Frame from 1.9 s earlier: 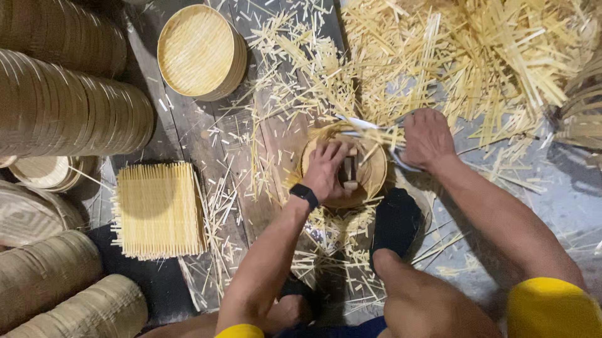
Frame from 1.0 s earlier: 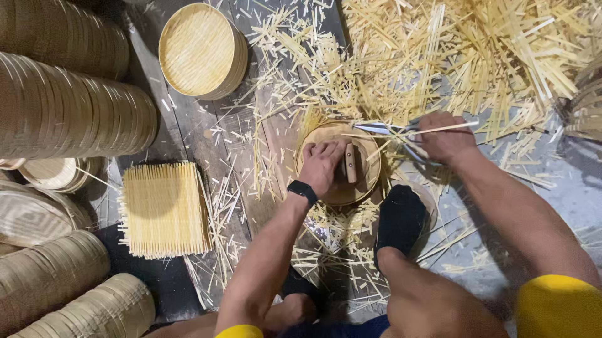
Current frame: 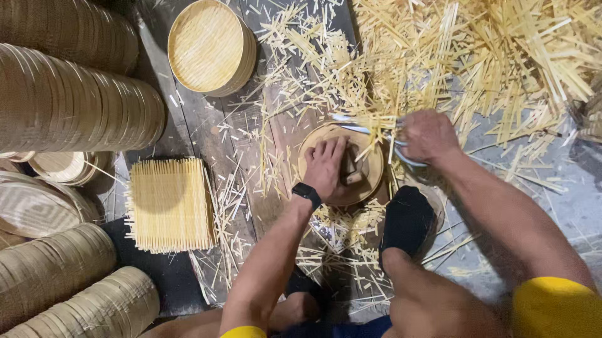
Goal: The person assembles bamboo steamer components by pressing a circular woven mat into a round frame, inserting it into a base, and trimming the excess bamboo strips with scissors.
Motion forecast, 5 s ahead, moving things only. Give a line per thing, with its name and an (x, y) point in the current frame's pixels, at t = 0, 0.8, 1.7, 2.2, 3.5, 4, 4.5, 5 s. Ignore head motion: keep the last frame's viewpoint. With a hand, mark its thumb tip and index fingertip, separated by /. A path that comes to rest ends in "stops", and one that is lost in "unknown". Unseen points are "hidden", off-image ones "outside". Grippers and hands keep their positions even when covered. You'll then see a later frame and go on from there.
large metal scissors: (384, 134) (467, 111) (481, 102) stops
round wooden mold with handle: (344, 165) (340, 169) (353, 169) (350, 156) (459, 158) (457, 161) (456, 164) (376, 152)
round woven bamboo tray: (340, 165) (340, 169) (354, 169) (350, 157) (326, 156) (264, 61) (216, 39) (223, 44)
left hand: (348, 189)/(343, 137) (314, 128)/(309, 136) (316, 167)/(314, 168) (332, 187)/(337, 185) (317, 148)/(304, 136) (277, 121)/(279, 104) (245, 92)/(242, 74) (309, 131)/(311, 131)
right hand: (404, 135)/(416, 134) (446, 143)/(477, 126) (390, 170)/(392, 175) (381, 176)/(382, 180) (496, 181)/(466, 150) (479, 179)/(461, 151) (476, 177)/(464, 151) (420, 153)/(384, 140)

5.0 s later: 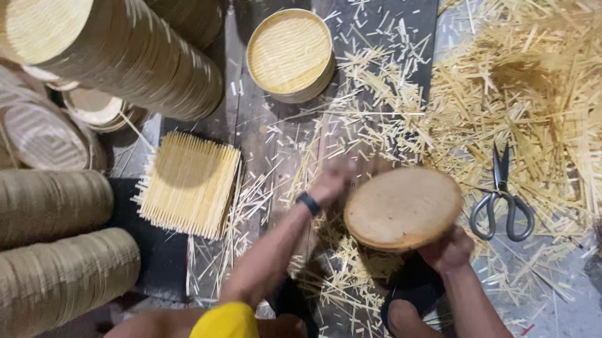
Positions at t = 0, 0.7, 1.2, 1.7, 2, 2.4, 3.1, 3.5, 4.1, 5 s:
round wooden mold with handle: (404, 208) (390, 191) (390, 191) (390, 191) (390, 191) (390, 191) hidden hidden hidden hidden
woven bamboo mat: (189, 185) (194, 182) (192, 190) (252, 188) (240, 190) (287, 171) (379, 195) (383, 190) stops
left hand: (350, 167)/(349, 166) (235, 205)/(208, 190) (222, 209)/(225, 208) (226, 218)/(224, 218) (204, 211)/(201, 214) (235, 207)/(220, 189) (332, 198)/(323, 195) (317, 187)/(299, 171) (305, 180)/(299, 171) (301, 183)/(295, 175)
right hand: (460, 230)/(424, 204) (424, 235)/(418, 234) (431, 238)/(424, 237) (435, 238)/(427, 235) (437, 238)/(429, 235) (444, 232)/(431, 229) (425, 219)/(432, 212) outside outside outside

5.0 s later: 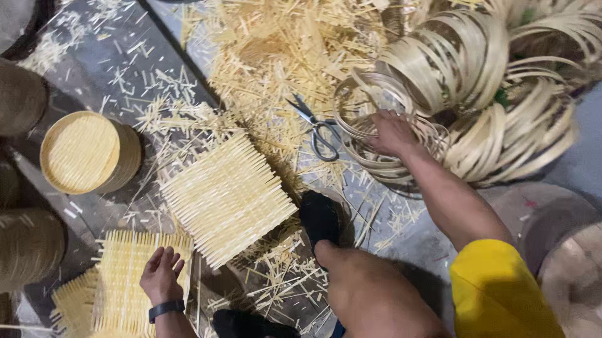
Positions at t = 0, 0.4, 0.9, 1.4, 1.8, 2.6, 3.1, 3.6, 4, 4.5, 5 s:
thin bamboo hoop: hidden (370, 105) (344, 118) (260, 251) (249, 284) (200, 226) (233, 215) (233, 212) (233, 215) (235, 216) (226, 209)
small bunch of bamboo hoops: (388, 131) (375, 146) stops
left hand: (168, 253)/(162, 251) (159, 258)/(154, 256) (183, 200)/(185, 189) (182, 222)/(202, 227) (134, 232)/(175, 263) (138, 241)/(155, 245) (199, 237)/(192, 235) (203, 239)/(197, 236) (204, 239)/(199, 239) (203, 240)/(198, 238) (199, 186)/(195, 179)
right hand: (367, 136)/(373, 117) (384, 109)/(394, 99) (399, 77)/(396, 95) (202, 244)/(190, 226) (173, 263)/(177, 257) (231, 188)/(235, 194) (259, 188)/(254, 180) (256, 186)/(258, 180) (256, 186)/(259, 181) (257, 187)/(260, 182) (230, 259)/(214, 233)

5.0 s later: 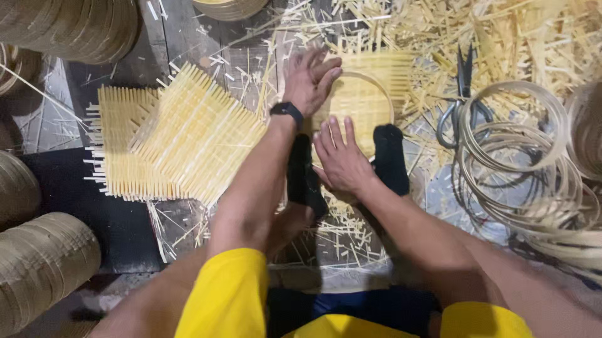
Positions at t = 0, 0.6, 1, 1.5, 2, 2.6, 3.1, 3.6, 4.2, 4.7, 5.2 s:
large metal scissors: (464, 101) (464, 101) (464, 101) (464, 101) (455, 103) (449, 132) (403, 136) (406, 125) (407, 110) (399, 107) (395, 108)
round wooden mold with handle: hidden hidden hidden (355, 89) (339, 119) (353, 114) (354, 115) (353, 120) (356, 124) (349, 126) (356, 128)
woven bamboo mat: (356, 108) (344, 100) (338, 104) (360, 99) (349, 119) (359, 112) (361, 114) (360, 118) (361, 122) (355, 123) (362, 126)
thin bamboo hoop: (348, 117) (343, 108) (337, 110) hidden hidden hidden hidden hidden hidden hidden hidden
left hand: (340, 70)/(338, 58) (342, 49)/(339, 52) (335, 50)/(326, 65) (347, 140)/(351, 119) (344, 129)/(323, 93) (365, 137)/(352, 89) (383, 120)/(351, 89) (383, 125)/(349, 93) (373, 147)/(363, 100) (365, 141)/(325, 99) (355, 154)/(355, 95)
right hand: (315, 167)/(318, 131) (354, 58)/(358, 48) (363, 52)/(363, 75) (462, 172)/(463, 165) (440, 141)/(450, 131) (431, 155)/(438, 156) (401, 152)/(423, 147) (410, 137)/(424, 126) (419, 120)/(427, 114) (412, 119)/(424, 108) (413, 120)/(421, 118)

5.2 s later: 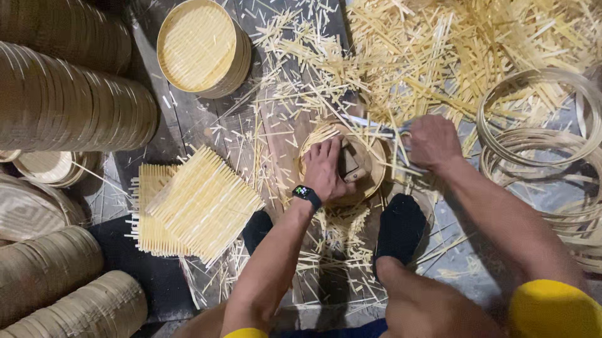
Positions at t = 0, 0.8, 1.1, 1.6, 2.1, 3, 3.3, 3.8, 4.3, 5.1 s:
large metal scissors: (390, 132) (387, 131) (382, 130) (390, 135) (392, 133) (442, 111) stops
round wooden mold with handle: (346, 163) (346, 160) (347, 162) (342, 170) (340, 168) (343, 176) (351, 179) (347, 178) (350, 172) (349, 169)
woven bamboo mat: (344, 163) (343, 160) (343, 162) (337, 170) (337, 168) (343, 176) (354, 179) (348, 178) (351, 174) (335, 169)
left hand: (351, 187)/(338, 134) (344, 179)/(326, 144) (349, 182)/(333, 143) (347, 197)/(334, 146) (348, 191)/(326, 140) (331, 136)/(322, 129) (351, 137)/(344, 136) (309, 158)/(302, 161) (308, 175)/(309, 175) (315, 181)/(316, 162)
right hand: (413, 140)/(423, 137) (411, 140)/(418, 131) (407, 140)/(416, 127) (415, 139)/(418, 138) (405, 142)/(419, 136) (427, 145)/(449, 130) (388, 167)/(391, 167) (385, 185)/(388, 184) (386, 190)/(384, 192) (345, 184)/(375, 154)

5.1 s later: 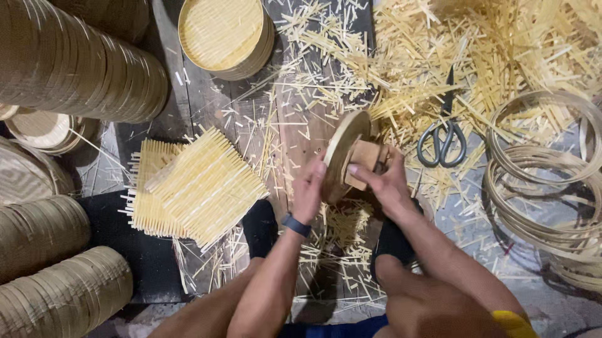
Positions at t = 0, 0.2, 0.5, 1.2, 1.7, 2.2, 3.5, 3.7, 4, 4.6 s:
round wooden mold with handle: (354, 158) (359, 154) (386, 165) (413, 178) (413, 173) (393, 164) (338, 148) (338, 148) (338, 148) hidden
woven bamboo mat: (341, 155) (347, 147) (332, 152) (327, 111) (219, 7) (221, 18) stops
woven bamboo mat: (207, 187) (207, 187) (207, 187) (207, 187) (207, 187) (207, 187) (220, 183) (202, 181) (251, 155) (339, 151)
left hand: (324, 163)/(324, 146) (328, 165)/(329, 147) (294, 139)/(299, 139) (330, 167)/(334, 147) (234, 55)/(241, 44) (259, 73)/(253, 62) (194, 193)/(181, 202) (161, 184)/(164, 190) (172, 145)/(172, 150) (299, 156)/(292, 153)
right hand: (352, 170)/(382, 145) (357, 164)/(361, 150) (417, 168)/(401, 152) (443, 195)/(427, 173) (444, 187)/(433, 172) (428, 170)/(411, 157) (392, 172)/(388, 173) (392, 173)/(387, 175) (413, 155)/(397, 154) (384, 148)/(389, 138)

